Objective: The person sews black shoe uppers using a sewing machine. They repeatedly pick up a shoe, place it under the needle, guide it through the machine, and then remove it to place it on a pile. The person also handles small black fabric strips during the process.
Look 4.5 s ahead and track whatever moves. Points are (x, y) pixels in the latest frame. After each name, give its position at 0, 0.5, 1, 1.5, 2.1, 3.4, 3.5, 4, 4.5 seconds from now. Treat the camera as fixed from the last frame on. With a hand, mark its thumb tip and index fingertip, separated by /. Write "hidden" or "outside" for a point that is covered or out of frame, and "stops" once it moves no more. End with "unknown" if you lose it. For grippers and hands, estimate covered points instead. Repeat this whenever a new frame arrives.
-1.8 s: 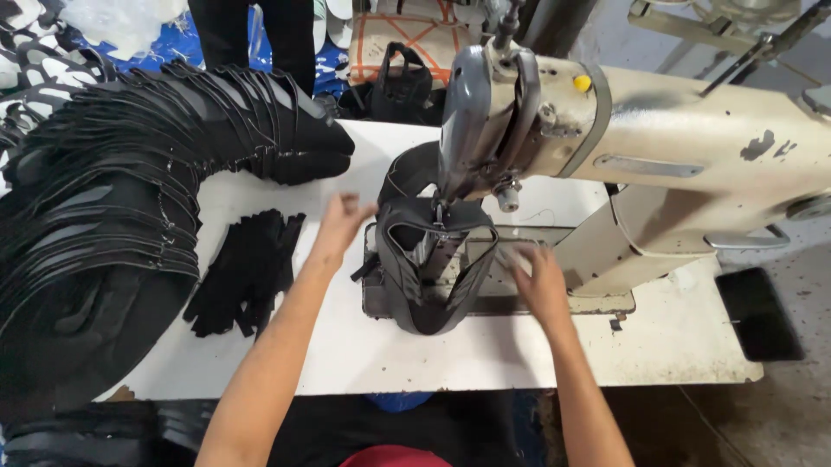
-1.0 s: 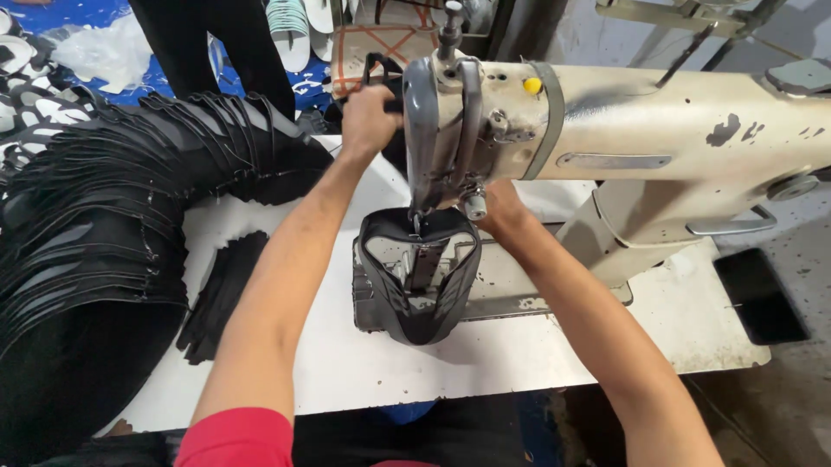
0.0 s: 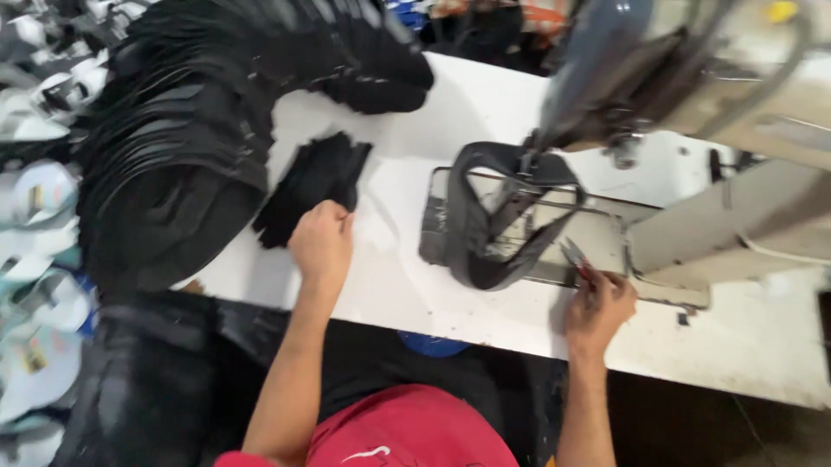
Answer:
black shoe upper: (509, 215) (509, 202) (511, 222) (520, 224) (525, 232) (517, 229) (515, 232) (514, 234) (512, 238)
red thread snips: (580, 263) (621, 269) stops
black fabric strip: hidden hidden (467, 262) (508, 223) (502, 219) (512, 225) (510, 228) (508, 227) (517, 214)
left hand: (353, 214)/(343, 214) (523, 237)/(522, 229) (487, 241)/(480, 239) (521, 181)/(515, 175) (507, 207)/(499, 198) (520, 189)/(503, 185) (519, 187)/(496, 182) (520, 181)/(489, 171) (497, 208)/(516, 187)
right hand: (587, 281)/(590, 268) (543, 200)/(601, 159) (579, 224)/(554, 199) (543, 207)/(540, 193) (632, 226)/(643, 204) (537, 214)/(539, 210) (536, 214)/(537, 211) (535, 210)/(538, 206) (536, 208)/(537, 194)

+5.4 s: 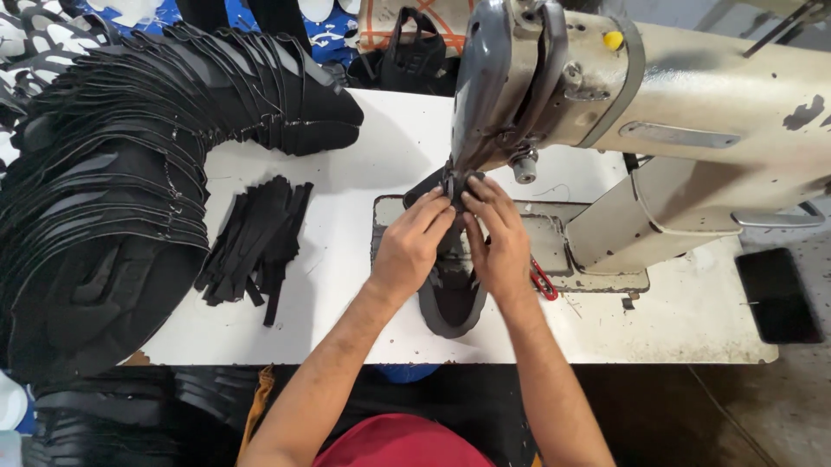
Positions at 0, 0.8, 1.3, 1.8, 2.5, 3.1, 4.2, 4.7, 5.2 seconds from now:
black shoe upper: (451, 257) (449, 256) (449, 248) (443, 224) (448, 227) (450, 223) (449, 197) (428, 172) (428, 172)
black shoe upper: (104, 298) (104, 298) (104, 298) (104, 298) (104, 298) (104, 298) (104, 298) (104, 298) (97, 315)
black fabric strip: (453, 233) (448, 229) (487, 202) (480, 179) (482, 180) hidden (431, 141) (418, 107) (418, 107)
left hand: (440, 225)/(448, 210) (428, 163)/(430, 150) (440, 185)/(425, 175) (415, 205)/(394, 206) (391, 214)/(399, 178) (396, 211)/(404, 195) (427, 231)/(434, 199) (405, 219)/(397, 189) (91, 366)/outside
right hand: (466, 217)/(465, 195) (674, 245)/(727, 216) (679, 239)/(737, 209) (678, 240)/(724, 210) (666, 249)/(721, 216) (664, 235)/(736, 204) (480, 231)/(463, 188) (486, 218)/(503, 175) (458, 305)/(450, 291)

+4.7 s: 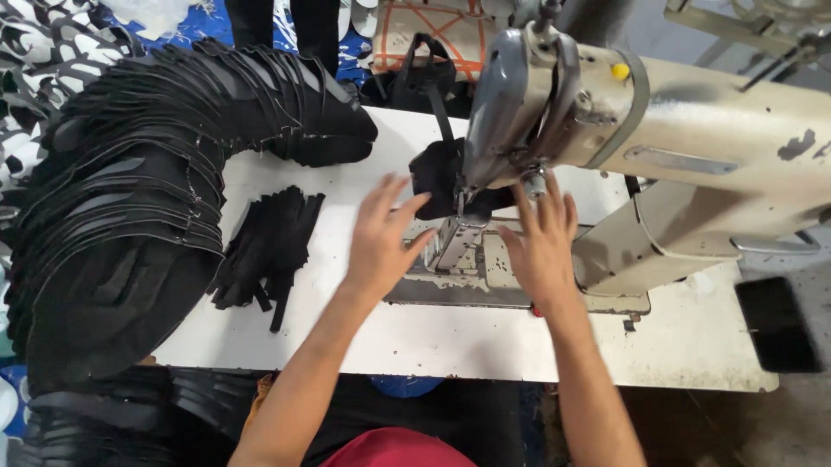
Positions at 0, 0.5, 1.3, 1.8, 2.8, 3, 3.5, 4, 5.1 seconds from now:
black shoe upper: (452, 182) (452, 182) (452, 182) (452, 182) (452, 182) (424, 146) (444, 125) (443, 111) hidden
black shoe upper: (119, 301) (119, 312) (412, 320) (431, 334) (449, 236) stops
red thread snips: (536, 307) (536, 307) (536, 307) (536, 307) (536, 307) (542, 274) (549, 177) hidden (523, 295)
left hand: (422, 229)/(415, 200) (113, 360)/(26, 365) (364, 272)/(359, 257) (451, 353)/(440, 340) (439, 180)/(434, 176) (418, 168)/(387, 144) (451, 145)/(436, 109) (439, 119)/(419, 95) (355, 268)/(352, 263)
right hand: (501, 231)/(519, 190) (470, 317)/(462, 302) (477, 325)/(490, 303) (495, 327)/(524, 292) (526, 228)/(527, 225) (528, 283)/(547, 274) (539, 187)/(550, 177) (501, 174)/(496, 156) (514, 282)/(536, 264)

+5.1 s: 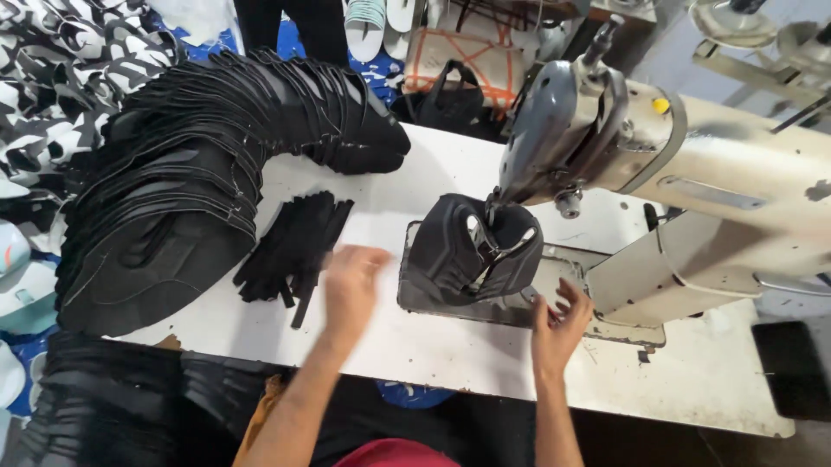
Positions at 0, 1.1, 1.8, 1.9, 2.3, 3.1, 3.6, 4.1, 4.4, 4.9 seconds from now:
black shoe upper: (474, 249) (489, 233) (490, 234) (490, 235) (494, 234) (493, 238) (484, 230) stops
red thread snips: (545, 306) (585, 273) stops
black fabric strip: hidden hidden (463, 265) (469, 263) (483, 260) (483, 276) (485, 262) stops
left hand: (384, 262)/(383, 256) (437, 267)/(439, 261) (476, 230)/(472, 223) (479, 231)/(473, 224) (495, 234)/(485, 228) (496, 229)/(471, 215) (484, 244)/(494, 235) stops
right hand: (536, 295)/(559, 279) (541, 268)/(523, 241) (516, 254)/(507, 243) (514, 255)/(509, 244) (509, 257)/(512, 250) (510, 254)/(514, 243) (504, 245)/(513, 229) (508, 242)/(517, 230) (507, 245)/(514, 233) (511, 236)/(517, 225)

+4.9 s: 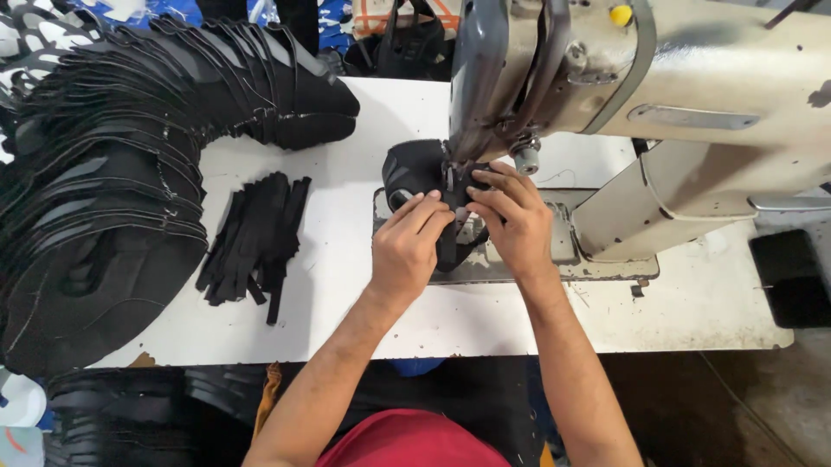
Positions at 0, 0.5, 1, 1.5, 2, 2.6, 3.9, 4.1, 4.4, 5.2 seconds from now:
black shoe upper: (441, 201) (440, 195) (444, 199) (425, 197) (431, 202) (449, 208) (408, 174) stops
black shoe upper: (101, 291) (101, 291) (101, 291) (101, 291) (101, 291) (101, 291) (101, 291) (111, 295) (89, 348) (400, 298)
black fabric strip: (449, 233) (448, 220) (449, 215) (483, 182) (483, 178) hidden (422, 95) stops
left hand: (436, 218)/(447, 213) (431, 203)/(443, 196) (436, 129)/(425, 102) (412, 193)/(385, 201) (376, 200)/(367, 171) (405, 219)/(409, 217) (264, 258)/(232, 239) (64, 350)/(6, 363) outside (445, 353)/(428, 332)
right hand: (470, 203)/(474, 190) (600, 214)/(602, 169) (689, 231)/(746, 198) (699, 225)/(748, 186) (686, 231)/(749, 192) (609, 234)/(671, 186) (513, 248)/(524, 214) (494, 281)/(492, 259) (446, 300)/(436, 289) (483, 314)/(501, 290)

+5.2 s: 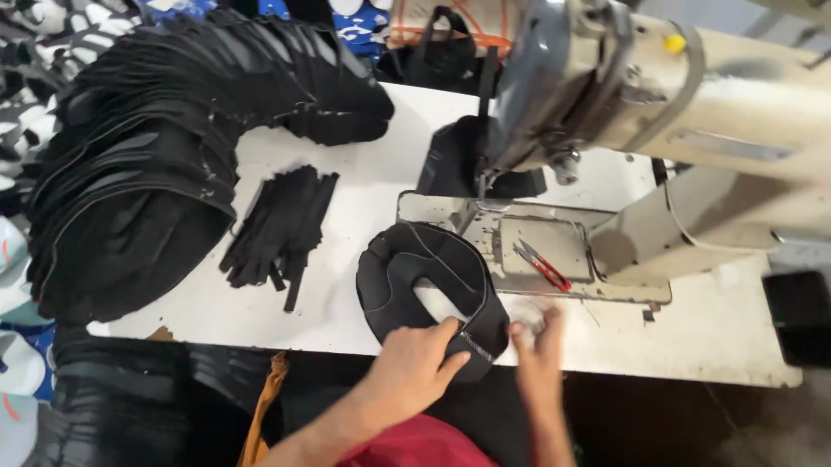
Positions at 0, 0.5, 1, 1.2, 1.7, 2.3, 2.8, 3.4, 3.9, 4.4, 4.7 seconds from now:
black shoe upper: (467, 162) (467, 162) (467, 162) (459, 115) (485, 103) hidden hidden hidden hidden hidden hidden
black shoe upper: (428, 296) (473, 251) (471, 235) (473, 233) (473, 233) (473, 233) (473, 233) (482, 226) (486, 226) (484, 232) (482, 233)
red thread snips: (543, 266) (543, 266) (543, 266) (544, 259) (575, 172) (564, 199) (541, 273) (574, 265) stops
black fabric strip: (487, 84) (487, 84) (487, 84) (487, 84) (477, 51) hidden hidden hidden hidden hidden hidden
black fabric strip: hidden hidden hidden hidden hidden hidden (330, 181) (373, 220) (428, 271) (460, 253) (476, 237)
left hand: (469, 355)/(453, 333) (469, 202)/(457, 187) (458, 164)/(449, 156) (454, 141)/(435, 104) (483, 137)/(465, 103) (386, 106)/(373, 87) (336, 186)/(326, 182) (493, 247)/(486, 239) (462, 229)/(452, 225) (479, 203)/(471, 197) (483, 196)/(469, 196)
right hand: (508, 321)/(526, 300) (511, 213)/(513, 212) (536, 189)/(530, 200) (539, 252)/(546, 241) (574, 181)/(584, 170) (562, 208)/(570, 207) (539, 276)/(544, 269) (518, 224)/(579, 184) (545, 226)/(520, 193) (512, 217)/(508, 205) (505, 214)/(507, 209)

